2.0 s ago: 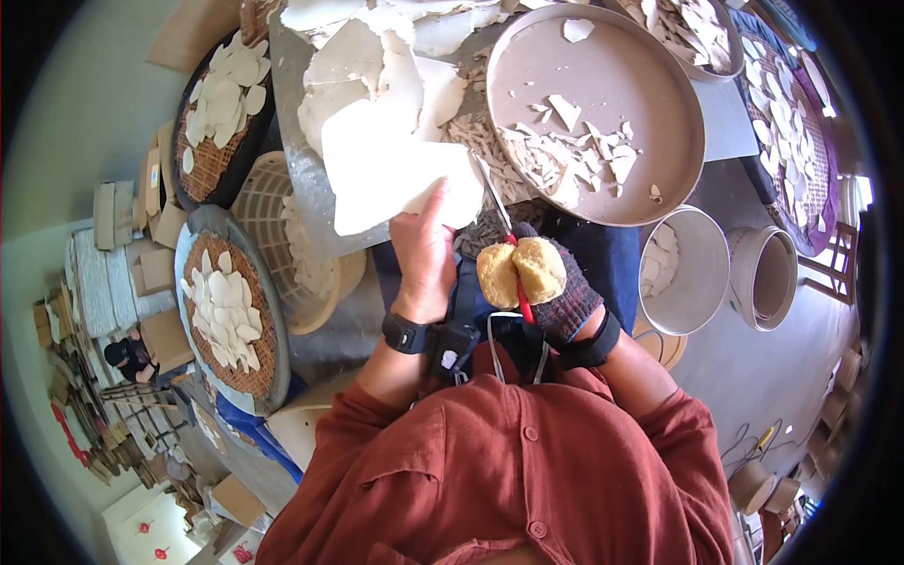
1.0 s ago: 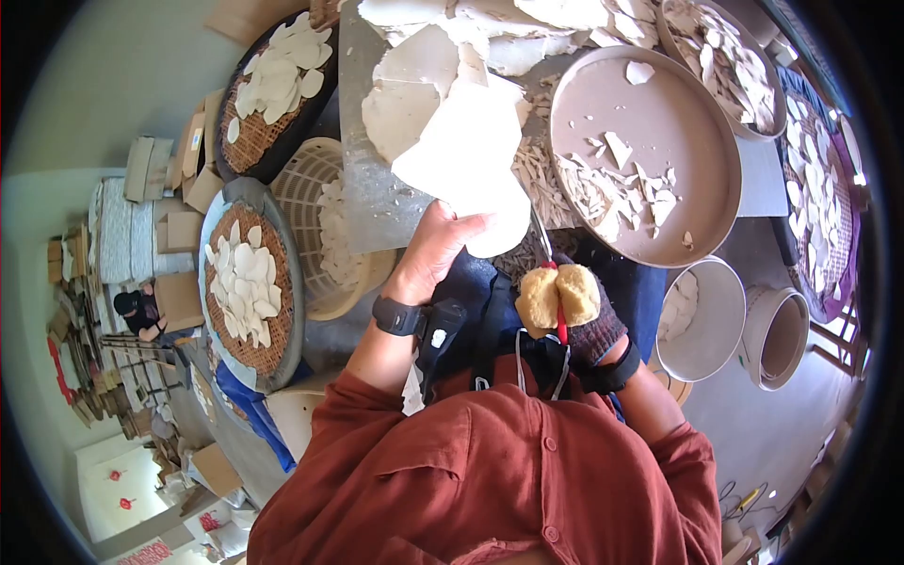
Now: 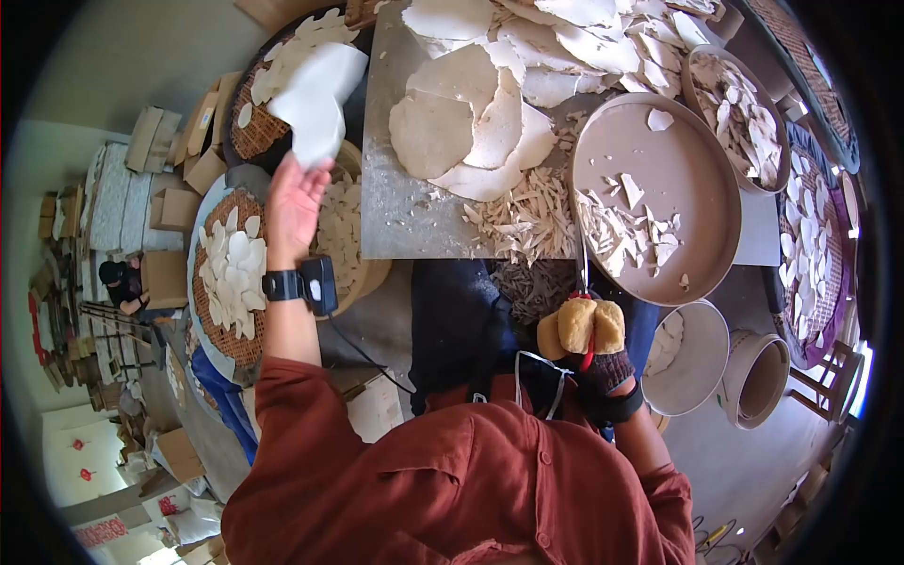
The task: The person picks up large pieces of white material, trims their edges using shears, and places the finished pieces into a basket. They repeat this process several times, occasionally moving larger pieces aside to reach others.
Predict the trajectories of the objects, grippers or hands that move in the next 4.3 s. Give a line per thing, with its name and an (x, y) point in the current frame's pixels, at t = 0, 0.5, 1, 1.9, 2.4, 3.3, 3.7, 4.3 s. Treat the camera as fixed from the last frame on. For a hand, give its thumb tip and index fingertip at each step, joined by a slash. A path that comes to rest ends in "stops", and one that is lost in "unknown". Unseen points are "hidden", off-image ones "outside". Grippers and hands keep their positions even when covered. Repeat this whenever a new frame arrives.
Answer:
red shears with yellow padded handles: (585, 297) (537, 316) (533, 328) (556, 307) (551, 314) (555, 272) (557, 280) (561, 287)
large round white slice: (429, 134) (432, 132) (449, 94) stops
large broad white slice: (459, 78) (459, 78) (414, 126) (490, 212) (489, 205) (492, 228) (487, 224) (497, 229)
left hand: (292, 157)/(308, 145) (450, 170)/(412, 129) (408, 168)/(401, 155) (475, 246)/(471, 215) (480, 236)/(465, 207) (470, 257)/(461, 225) (476, 258)/(427, 211) (477, 258)/(443, 202)
right hand: (578, 323)/(570, 307) (525, 346)/(526, 322) (525, 361)/(527, 339) (566, 316)/(551, 309) (560, 346)/(546, 334) (539, 300)/(530, 285) (549, 299)/(534, 285) (539, 320)/(534, 308)

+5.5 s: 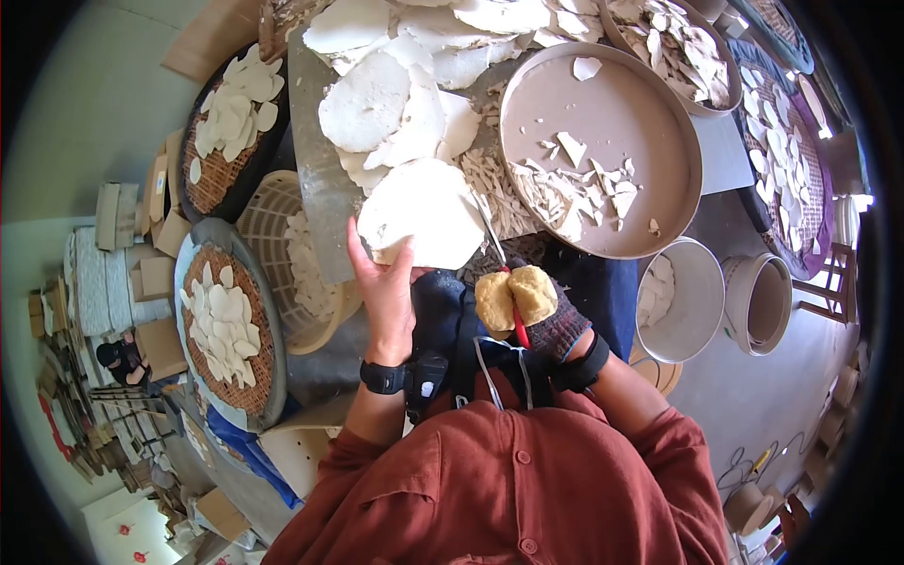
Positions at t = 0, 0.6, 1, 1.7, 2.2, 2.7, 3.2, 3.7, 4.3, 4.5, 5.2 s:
red shears with yellow padded handles: (506, 270) (511, 262) (518, 246) (511, 250) (506, 252) (518, 259) (520, 267) (517, 263) (517, 275) (518, 268) (515, 264)
large broad white slice: (421, 213) (436, 218) (469, 214) (473, 222) (472, 230) (450, 216) (441, 222) (438, 239) (437, 223) (441, 221) (439, 211)
left hand: (413, 244)/(365, 217) (422, 245)/(373, 213) (446, 241)/(404, 198) (460, 246)/(414, 206) (457, 258)/(413, 216) (457, 260)/(437, 236) (445, 256)/(440, 237) (440, 267)/(436, 241) (430, 256)/(393, 219) (429, 253)/(395, 215) (422, 231)/(395, 194)
right hand: (502, 291)/(489, 287) (501, 307)/(495, 289) (509, 286)/(513, 272) (501, 282)/(505, 268) (501, 277)/(502, 275) (507, 289)/(510, 280) (506, 312)/(506, 284) (529, 271)/(509, 266) (508, 309)/(498, 294) (519, 288)/(504, 283) (504, 307)/(493, 289)

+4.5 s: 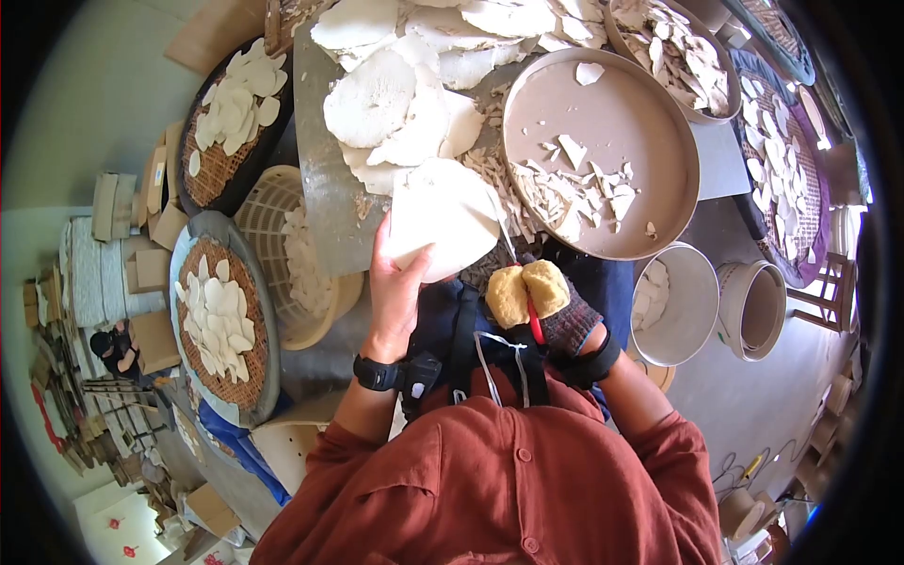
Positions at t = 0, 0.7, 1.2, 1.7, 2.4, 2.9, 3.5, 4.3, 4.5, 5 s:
red shears with yellow padded handles: (517, 266) (515, 261) (499, 265) (495, 266) (512, 282) (495, 280) (489, 270) (491, 275) (486, 288) (499, 271)
large broad white slice: (444, 218) (442, 207) (430, 201) (425, 199) (383, 191) (412, 203) (414, 195) (419, 210) (436, 219) (425, 238)
left hand: (431, 248)/(397, 210) (424, 226)/(398, 190) (416, 221)/(385, 189) (411, 219)/(380, 184) (354, 216)/(352, 217) (395, 229)/(394, 236) (395, 217)/(394, 221) (408, 231)/(374, 197) (424, 239)/(388, 197) (413, 246)/(385, 208)
right hand: (518, 285)/(503, 280) (504, 303)/(492, 285) (505, 284)/(487, 285) (505, 284)/(484, 280) (520, 299)/(502, 293) (504, 285)/(481, 280) (504, 283)/(481, 281) (484, 304)/(478, 290) (484, 313)/(475, 301) (513, 279)/(488, 279)

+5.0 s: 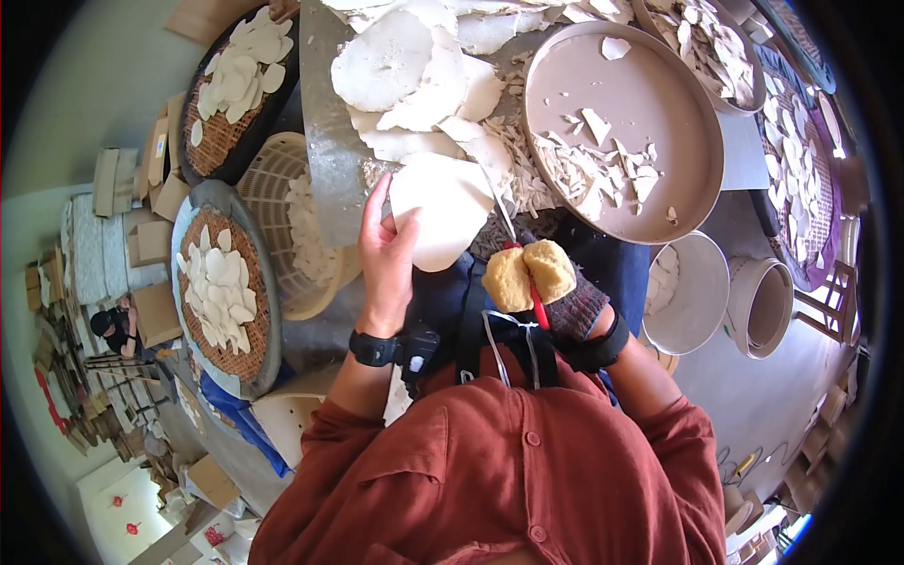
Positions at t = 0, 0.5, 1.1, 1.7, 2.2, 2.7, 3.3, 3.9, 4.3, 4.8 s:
red shears with yellow padded handles: (517, 247) (510, 250) (507, 239) (530, 255) (525, 268) (510, 252) (525, 254) (514, 250) (512, 250) (520, 266)
large broad white slice: (439, 209) (431, 200) (421, 190) (362, 187) hidden hidden hidden hidden hidden hidden
small narrow white piece: (462, 131) (462, 131) (462, 131) (462, 131) (454, 155) (446, 182) (486, 203) (470, 179) (482, 190) hidden
left hand: (425, 218)/(396, 176) (423, 207)/(397, 165) (419, 200)/(394, 148) (331, 185)/(333, 152) (455, 135)/(464, 124) (442, 180)/(434, 165) (485, 204)/(482, 187) (466, 183)/(456, 160) (476, 189)/(472, 171) (304, 207)/(299, 188)
right hand: (532, 257)/(504, 256) (508, 277)/(492, 270) (523, 255)/(500, 249) (523, 287)/(517, 277) (525, 291)/(514, 277) (514, 274)/(496, 265) (514, 287)/(506, 267) (503, 285)/(499, 269) (499, 294)/(500, 269) (509, 311)/(508, 286)

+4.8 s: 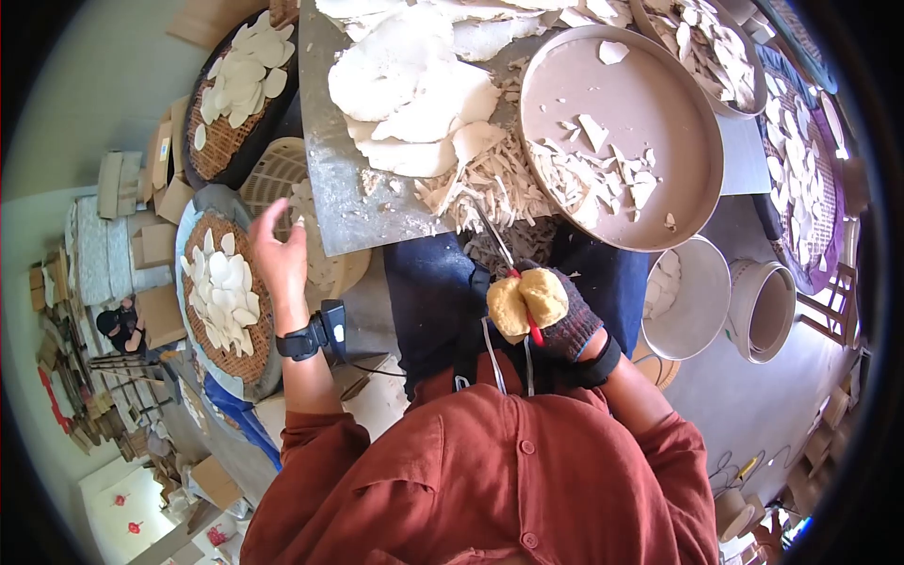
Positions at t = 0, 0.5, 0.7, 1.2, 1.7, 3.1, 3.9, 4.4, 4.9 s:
red shears with yellow padded handles: (516, 274) (516, 284) (532, 257) (543, 256) (516, 260) (503, 263) (504, 256) (498, 259) (501, 278)
small rounded white piece: (477, 140) (465, 135) (466, 164) (484, 217) (468, 220) (451, 208) (457, 206) (452, 200) (293, 220)
left hand: (303, 216)/(297, 197) (454, 147)/(446, 146) (454, 177)/(446, 166) (458, 211)/(464, 197) (466, 220)/(457, 197) (453, 203)/(447, 180) (458, 203)/(459, 188) (456, 200)/(449, 181) (305, 216)/(297, 199)
right hand: (504, 319)/(504, 294) (515, 316)/(509, 291) (527, 275)/(507, 269) (552, 274)/(531, 270) (515, 288)/(502, 271) (498, 285)/(486, 281) (490, 293)/(481, 282) (489, 304)/(485, 285) (496, 320)/(490, 298)

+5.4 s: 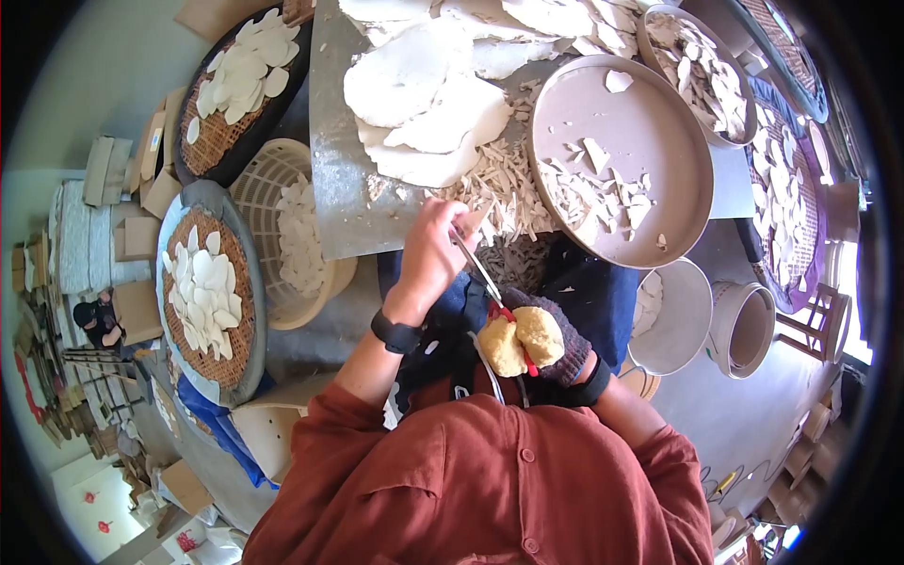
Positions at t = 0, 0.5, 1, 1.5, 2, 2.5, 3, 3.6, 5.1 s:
red shears with yellow padded handles: (504, 311) (517, 283) (550, 285) (566, 303) (566, 303) (562, 307) (555, 301) (576, 271) (590, 271)
triangular white fragment: hidden hidden hidden hidden (467, 226) (569, 204) (667, 188) stops
small white chip: hidden hidden hidden hidden hidden hidden hidden (554, 216) (587, 201)
left hand: (470, 232)/(461, 212) (476, 238)/(481, 228) (392, 304)/(392, 293) (344, 339)/(366, 332) (485, 234)/(451, 244) (536, 155)/(529, 153) (403, 144)/(399, 139) (547, 219)/(547, 203) (578, 206)/(578, 188)
right hand: (500, 351)/(498, 316) (511, 312)/(505, 301) (547, 320)/(542, 298) (551, 347)/(547, 322) (576, 324)/(561, 313) (570, 312)/(557, 304) (559, 312)/(540, 303) (569, 294)/(555, 273) (574, 302)/(569, 283)

